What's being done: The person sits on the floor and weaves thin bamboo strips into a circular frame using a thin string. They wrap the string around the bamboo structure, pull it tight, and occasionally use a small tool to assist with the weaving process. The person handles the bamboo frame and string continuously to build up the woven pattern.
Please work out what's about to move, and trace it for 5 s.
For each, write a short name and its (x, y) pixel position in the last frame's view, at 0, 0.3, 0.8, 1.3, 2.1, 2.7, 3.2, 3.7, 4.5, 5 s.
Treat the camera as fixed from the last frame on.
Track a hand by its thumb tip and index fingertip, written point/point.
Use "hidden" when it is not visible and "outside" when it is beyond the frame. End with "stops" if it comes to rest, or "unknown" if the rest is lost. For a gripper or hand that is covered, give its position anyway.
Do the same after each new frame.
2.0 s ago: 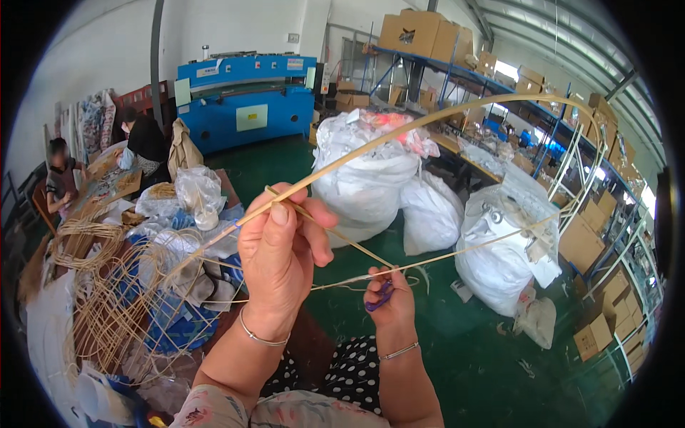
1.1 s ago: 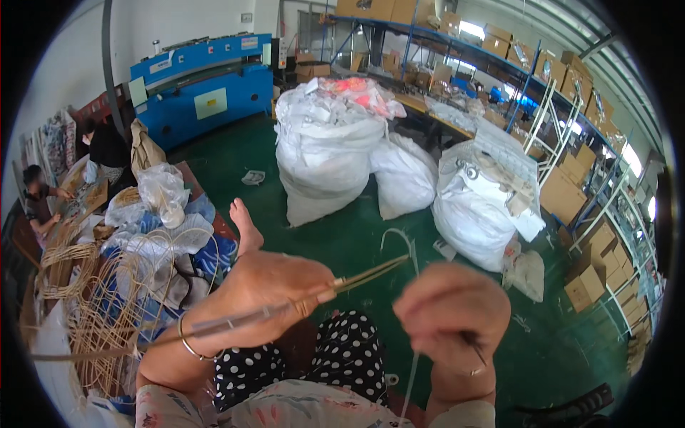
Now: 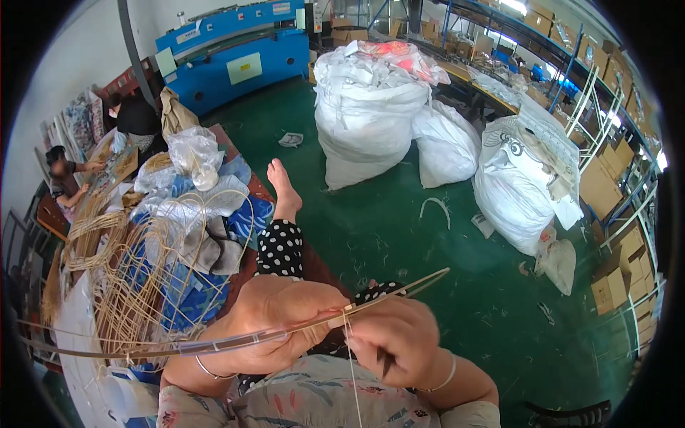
bent bamboo strip frame: (273, 332) (280, 361) (260, 345) (251, 226) (315, 333) (296, 322) (300, 355) (257, 300) (198, 272) (207, 230)
small purple-handled scissors: (384, 361) (395, 298) (464, 338) (514, 417) (394, 386) (398, 387) (392, 419) (361, 326) (344, 277) (393, 241)
thin white string: (353, 374) (365, 390) (331, 380) (340, 392) (355, 411) (353, 361) (346, 417) (322, 363) (338, 361) hidden
left hand: (354, 328)/(343, 315) (359, 356)/(356, 341) (333, 337)/(319, 316) (157, 261)/(163, 259) (342, 387)/(334, 360) (325, 305)/(319, 294) (329, 393)/(315, 382) (309, 289)/(304, 275) (335, 327)/(329, 270) (319, 295)/(308, 260)
right hand: (350, 349)/(354, 337) (370, 320)/(372, 309) (422, 348)/(413, 353) outside (333, 361)/(343, 354) (373, 418)/(361, 422) (329, 384)/(344, 376) (320, 322)/(333, 297) (352, 281)/(360, 257) (372, 250)/(372, 234)

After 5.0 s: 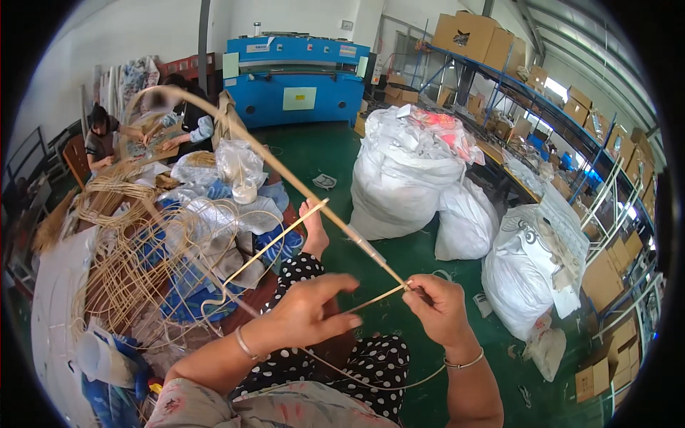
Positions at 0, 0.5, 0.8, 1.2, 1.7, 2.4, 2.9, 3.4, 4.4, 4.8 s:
bent bamboo strip frame: (268, 244) (280, 239) (292, 224) (251, 186) (196, 177) (134, 198) (166, 209) (49, 312) (77, 382) (61, 380)
small purple-handled scissors: (422, 294) (430, 285) hidden hidden hidden (368, 331) hidden hidden hidden hidden
left hand: (353, 325)/(352, 294) (222, 306)/(209, 291) (218, 311)/(221, 316) (172, 318)/(181, 325) (150, 307)/(159, 312) (125, 320)/(136, 329) (139, 312)/(149, 322) (69, 361)/(75, 363) outside outside
right hand: (403, 298)/(407, 286) (421, 290)/(421, 280) (455, 265)/(453, 262) (469, 245)/(467, 241) (370, 285)/(370, 286) (358, 333)/(362, 331) (368, 360)/(373, 357) (371, 349)/(375, 347) stops

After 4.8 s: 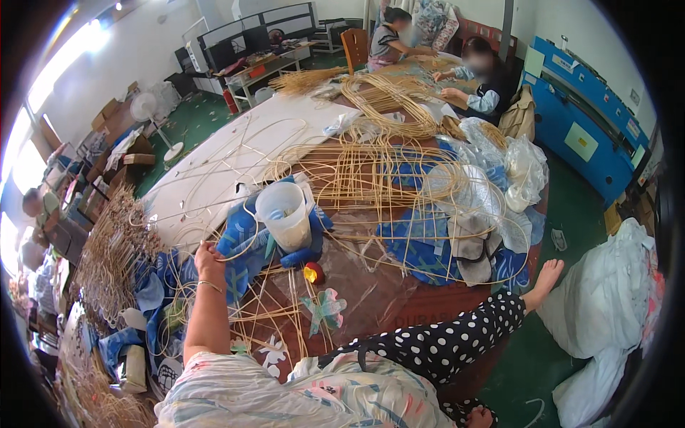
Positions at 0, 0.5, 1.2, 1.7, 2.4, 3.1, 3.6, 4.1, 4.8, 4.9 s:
bent bamboo strip frame: (219, 187) (220, 185) (238, 194) (247, 194) (247, 194) hidden hidden hidden hidden hidden
bent bamboo strip frame: (426, 227) (426, 227) (426, 227) (426, 227) (439, 226) (494, 234) (603, 283) hidden hidden hidden
small purple-handled scissors: hidden hidden hidden hidden hidden outside outside outside outside (567, 427)
left hand: (202, 241)/(208, 244) (196, 229)/(202, 231) (235, 244)/(245, 249) (249, 253)/(258, 263) (445, 275)/(438, 274) (486, 291)/(487, 292) (536, 341)/(537, 343) (609, 381)/(608, 382) (547, 327)/(541, 329) (536, 367)/(538, 364)
right hand: (477, 410)/(475, 412) (478, 411)/(475, 413) (478, 411)/(476, 412) (470, 415)/(469, 416) outside outside (438, 426)/(445, 422) (537, 380)/(540, 361) (569, 416)/(566, 414) (569, 413)/(565, 411)

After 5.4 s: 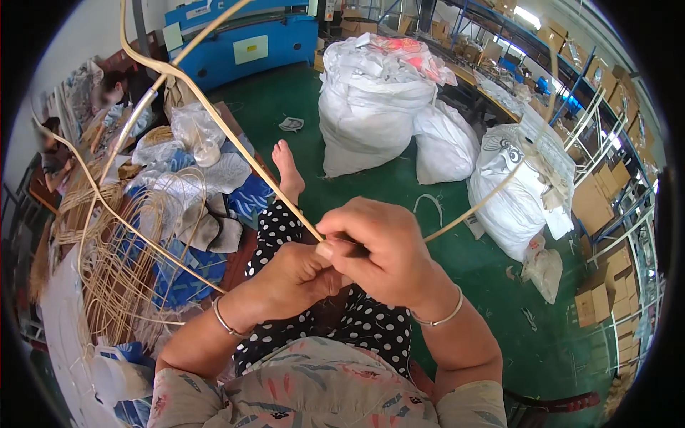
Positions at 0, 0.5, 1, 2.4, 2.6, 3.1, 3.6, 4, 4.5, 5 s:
bent bamboo strip frame: (268, 182) (270, 328) (317, 351) (311, 318) (313, 323) (291, 297) (127, 260) (329, 252) (321, 290) (310, 241)
small purple-handled scissors: (351, 246) (428, 269) (424, 322) (384, 298) (373, 303) (391, 309) (415, 316) (440, 323) (388, 312) (399, 314)
thin white string: hidden hidden (377, 378) (350, 361) (349, 365) (323, 346) (381, 310) (433, 271) (350, 338) (392, 257)
left hand: (348, 279)/(353, 268) (341, 353)/(359, 344) (345, 375)/(359, 360) (341, 333)/(347, 321) (340, 326)/(341, 306) (312, 295)/(309, 276) (193, 222)/(196, 212) (343, 254)/(342, 244) (345, 296)/(349, 266) (329, 245)/(329, 235)
right hand: (338, 243)/(340, 235) (421, 285)/(404, 285) (390, 360)/(376, 345) (345, 312)/(346, 302) (339, 317)/(346, 310) (418, 416)/(391, 418) (497, 425)/outside (473, 293)/(431, 352) (340, 295)/(356, 290) (417, 302)/(369, 330)

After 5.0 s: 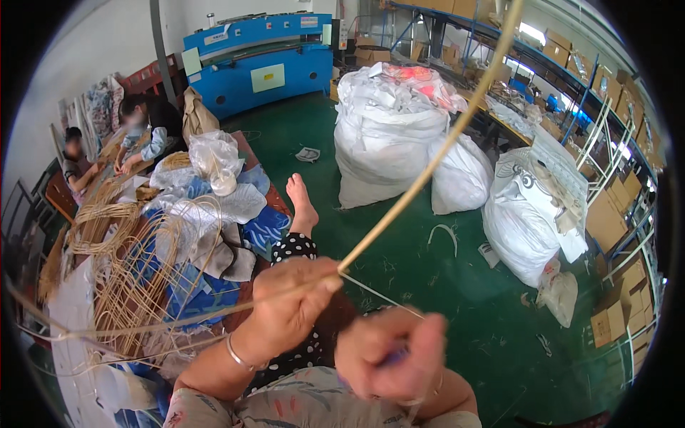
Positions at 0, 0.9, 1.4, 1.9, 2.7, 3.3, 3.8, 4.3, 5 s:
bent bamboo strip frame: (316, 280) (311, 294) (309, 343) (310, 339) (270, 260) (274, 248) (269, 242) (297, 249) (311, 269)
small purple-handled scissors: (394, 355) (357, 299) (366, 324) (380, 362) (382, 306) (367, 289) (430, 281) (421, 284) (405, 287)
thin white string: (391, 302) (337, 358) (380, 372) (352, 374) (339, 360) (358, 360) hidden hidden hidden
left hand: (334, 285)/(334, 275) (328, 292)/(327, 284) (333, 340)/(330, 327) (335, 344)/(337, 329) (334, 293)/(335, 276) (344, 290)/(349, 276) (336, 285)/(343, 276) (353, 353)/(357, 348) (326, 296)/(319, 267)
right hand: (411, 345)/(365, 368) (330, 290)/(333, 290) outside (336, 340)/(348, 326) (363, 316)/(378, 289) (366, 293)/(376, 277) (401, 278)/(415, 251) (353, 282)/(349, 252) (369, 276)/(373, 267)

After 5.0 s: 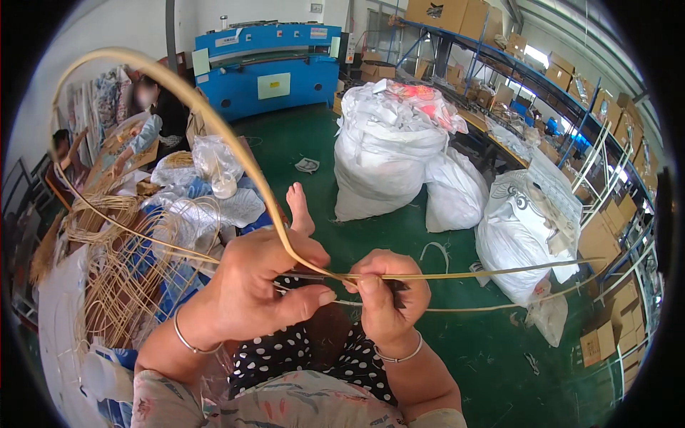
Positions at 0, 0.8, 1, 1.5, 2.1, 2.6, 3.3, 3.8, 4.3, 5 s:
bent bamboo strip frame: (310, 267) (334, 355) (333, 348) (314, 312) (332, 327) (334, 340) (338, 349) (337, 342) (313, 270) (330, 239)
small purple-handled scissors: (394, 289) (433, 379) (381, 306) (391, 334) (412, 383) (410, 314) (398, 318) (370, 309) (376, 324) (384, 345)
thin white string: hidden hidden (351, 386) (322, 369) (377, 376) (362, 388) (345, 391) (349, 396) (282, 336) (325, 331)
left hand: (322, 292)/(318, 265) (331, 381)/(336, 376) (342, 360)/(344, 346) (322, 322)/(321, 307) (346, 338)/(342, 327) (346, 347)/(347, 338) (353, 358)/(351, 337) (341, 348)/(346, 337) (255, 307)/(247, 291) (302, 255)/(304, 253)
right hand: (362, 277)/(366, 270) (412, 396)/(389, 391) (353, 329)/(352, 324) (367, 325)/(368, 316) (371, 377)/(375, 358) (376, 338)/(369, 304) (370, 350)/(374, 341) (346, 320)/(347, 315) outside (349, 345)/(357, 335)

